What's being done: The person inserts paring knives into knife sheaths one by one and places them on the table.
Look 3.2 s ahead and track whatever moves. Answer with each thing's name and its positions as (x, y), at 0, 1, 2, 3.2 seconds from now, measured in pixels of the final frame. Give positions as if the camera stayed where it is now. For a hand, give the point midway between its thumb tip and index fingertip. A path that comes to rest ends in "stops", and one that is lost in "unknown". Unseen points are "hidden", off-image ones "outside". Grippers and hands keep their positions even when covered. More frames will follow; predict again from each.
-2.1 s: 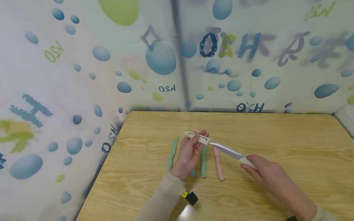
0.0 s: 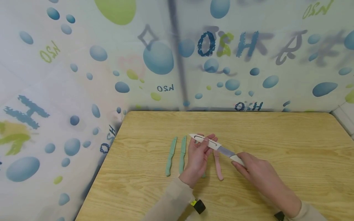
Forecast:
white knife sheath: (206, 141) (208, 143) (210, 145) (213, 146)
left hand: (203, 137) (205, 139) (208, 141) (212, 142)

